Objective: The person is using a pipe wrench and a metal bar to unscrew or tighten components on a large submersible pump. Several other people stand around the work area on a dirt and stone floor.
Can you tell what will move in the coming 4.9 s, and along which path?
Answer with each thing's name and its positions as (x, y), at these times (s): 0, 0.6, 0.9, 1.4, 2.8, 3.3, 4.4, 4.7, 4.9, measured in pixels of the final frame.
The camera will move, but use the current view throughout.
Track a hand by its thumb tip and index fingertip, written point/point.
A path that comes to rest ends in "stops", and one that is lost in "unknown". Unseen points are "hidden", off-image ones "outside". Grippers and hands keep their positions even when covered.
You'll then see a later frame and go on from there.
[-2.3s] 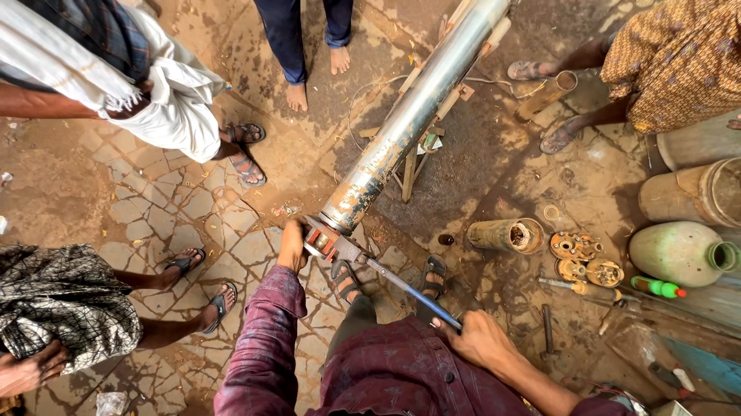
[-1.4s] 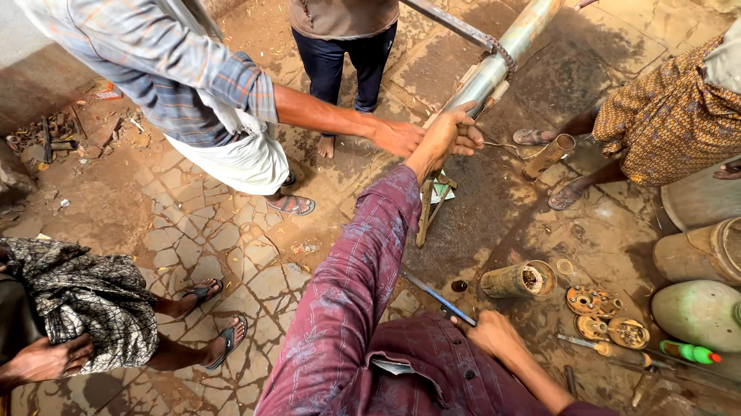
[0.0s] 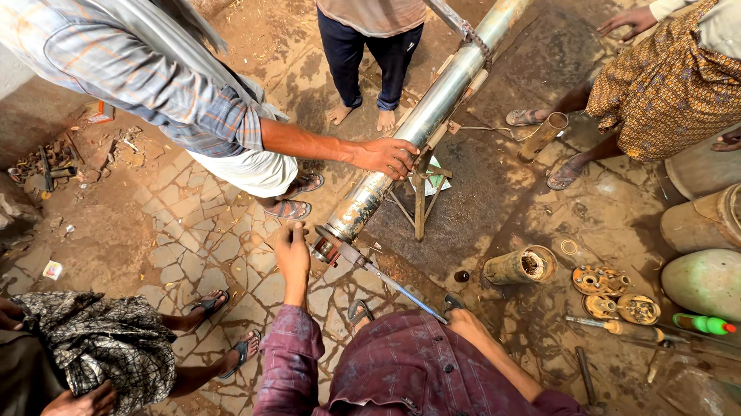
blue-handled pipe wrench: (384, 278) (384, 274) (383, 273) (389, 283) (389, 296) (386, 282) (389, 268) (386, 269) (382, 266)
red pump end fitting: (328, 248) (326, 246) (328, 245) (333, 244) (333, 250) (329, 244) (330, 233) (327, 234) (324, 234)
left hand: (299, 223)/(303, 224) (302, 235)/(325, 236) (310, 234)/(327, 233) (313, 228)/(327, 233) (312, 235)/(321, 234) (309, 232)/(320, 229) (309, 222)/(321, 220) stops
right hand: (445, 324)/(449, 321) (446, 321)/(445, 311) (438, 327)/(453, 326) (428, 335)/(448, 335) (415, 335)/(432, 347) (419, 326)/(432, 331) (424, 308)/(436, 314) stops

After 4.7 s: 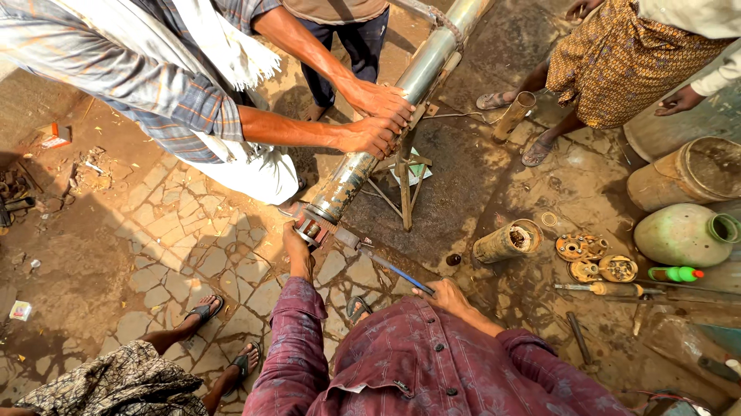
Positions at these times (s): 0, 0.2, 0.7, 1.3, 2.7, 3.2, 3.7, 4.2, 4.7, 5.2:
blue-handled pipe wrench: (375, 258) (371, 256) (375, 263) (373, 276) (376, 256) (390, 257) (392, 266) (397, 273) (388, 289) (313, 270)
red pump end fitting: (313, 230) (310, 231) (313, 237) (310, 250) (321, 234) (327, 238) (323, 239) (335, 252) (321, 267) (262, 247)
left hand: (290, 222)/(303, 217) (289, 222)/(302, 219) (290, 225)/(301, 219) (290, 236)/(303, 233) (286, 236)/(304, 232) (293, 233)/(311, 233) (310, 228)/(332, 230) (320, 252)/(331, 248) (295, 264)/(309, 259) (265, 215)/(265, 220)
right hand: (414, 292)/(434, 296) (413, 290)/(434, 296) (409, 297)/(436, 303) (409, 303)/(416, 293) (436, 293)/(460, 289) (451, 297)/(497, 314) (433, 309)/(484, 323) (445, 312)/(485, 328) (436, 321)/(460, 330) (345, 275)/(344, 267)

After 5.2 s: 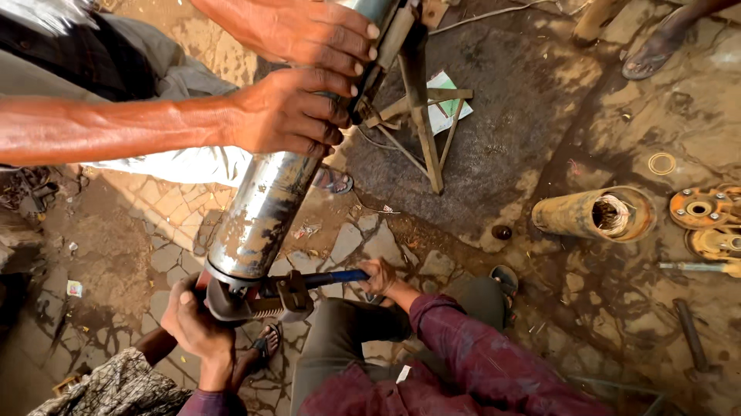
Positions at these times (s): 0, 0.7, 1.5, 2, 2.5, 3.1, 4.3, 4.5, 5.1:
blue-handled pipe wrench: (315, 281) (371, 310) (402, 312) (395, 336) (380, 318) (351, 271) (409, 297) (400, 307) (385, 310)
red pump end fitting: (226, 296) (300, 261) (301, 275) (318, 284) (301, 294) (280, 272) (332, 248) (324, 269) (312, 285)
left hand: (186, 303)/(208, 283) (268, 263)/(275, 258) (278, 235)/(315, 244) (311, 248)/(323, 250) (272, 267)/(287, 268) (237, 274)/(255, 258) (301, 247)/(313, 242) (305, 235)/(325, 244) (270, 248)/(305, 249)
right hand: (355, 281)/(354, 270) (462, 388)/(478, 374) (478, 411)/outside outside (452, 367)/(464, 362) (383, 274)/(382, 267) (487, 390)/(545, 414) (469, 396)/outside (435, 360)/(457, 353)

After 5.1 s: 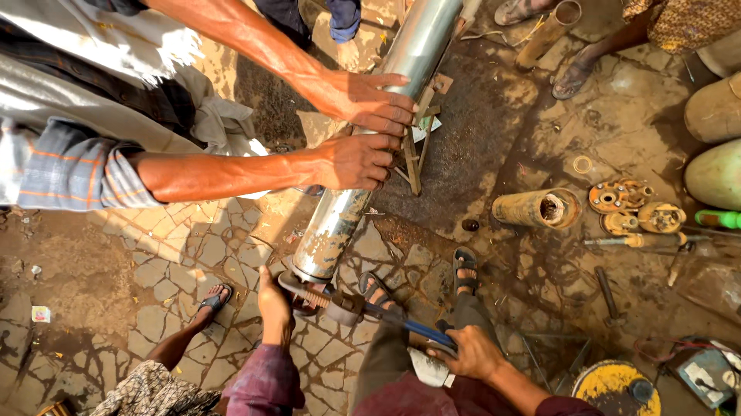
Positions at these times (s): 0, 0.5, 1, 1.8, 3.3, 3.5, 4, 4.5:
blue-handled pipe wrench: (377, 313) (313, 287) (383, 272) (395, 296) (397, 268) (390, 281) (404, 279) (368, 300)
red pump end fitting: (306, 297) (242, 295) (304, 247) (316, 268) (313, 252) (312, 252) (323, 256) (300, 273)
left hand: (259, 265)/(293, 264) (221, 280)/(232, 281) (273, 255)/(277, 243) (292, 241)/(306, 249) (283, 261)/(286, 251) (289, 255)/(290, 248) (290, 242)/(292, 238) (277, 251)/(287, 250)
right hand: (430, 352)/(447, 343) (346, 281)/(348, 276) (466, 322)/(472, 309) (464, 362)/(511, 376) (470, 332)/(480, 317) (473, 346)/(491, 333) (473, 337)/(519, 350) (422, 365)/(453, 355)

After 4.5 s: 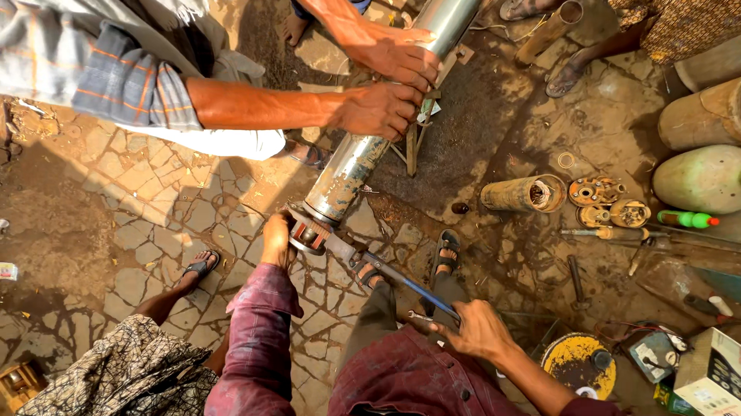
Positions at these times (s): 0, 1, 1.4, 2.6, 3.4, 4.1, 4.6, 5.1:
blue-handled pipe wrench: (377, 265) (374, 250) (375, 246) (392, 243) (368, 239) (404, 243) stops
red pump end fitting: (309, 233) (294, 208) (312, 203) (320, 210) (311, 226) (330, 212) (338, 205) (346, 210)
left hand: (284, 212)/(293, 212) (250, 199)/(268, 194) (271, 206)/(289, 203) (190, 353)/(202, 337) (281, 215)/(289, 211) (291, 212)/(299, 211) (302, 205)/(311, 201) (314, 201)/(331, 196)
right hand: (428, 328)/(456, 321) (421, 302)/(426, 288) (444, 305)/(459, 291) (447, 296)/(481, 310) (378, 239)/(382, 234) (473, 301)/(478, 298) (484, 299)/(503, 290) (461, 320)/(526, 332)

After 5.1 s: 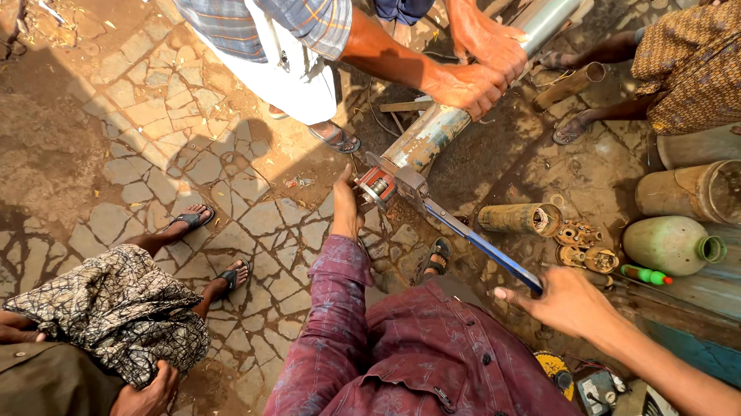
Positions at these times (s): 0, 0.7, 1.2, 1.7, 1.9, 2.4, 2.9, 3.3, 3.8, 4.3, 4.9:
blue-handled pipe wrench: (447, 220) (394, 243) (400, 235) (428, 223) (429, 221) (423, 235) (391, 234) (362, 213) (432, 203) (441, 202) (441, 209)
red pump end fitting: (377, 186) (349, 203) (352, 181) (365, 177) (369, 179) (361, 194) (348, 192) (339, 183) (365, 162) (373, 158) (375, 166)
left hand: (350, 170)/(364, 171) (321, 168)/(340, 172) (329, 172)/(329, 165) (344, 165)/(343, 167) (346, 167)/(346, 169) (331, 159)/(344, 172) (327, 161)/(341, 174) (352, 149)/(352, 156) (341, 159)/(338, 158) (352, 154)/(348, 151) (351, 153)/(350, 151)
right hand: (501, 295)/(558, 312) (415, 253)/(419, 251) (425, 279)/(429, 283) (485, 279)/(495, 271) (487, 280)/(498, 278) (464, 300)/(497, 310) (428, 264)/(437, 267) (391, 227)/(391, 222) (490, 264)/(493, 266) (509, 256)/(517, 249) (496, 271)/(523, 294)

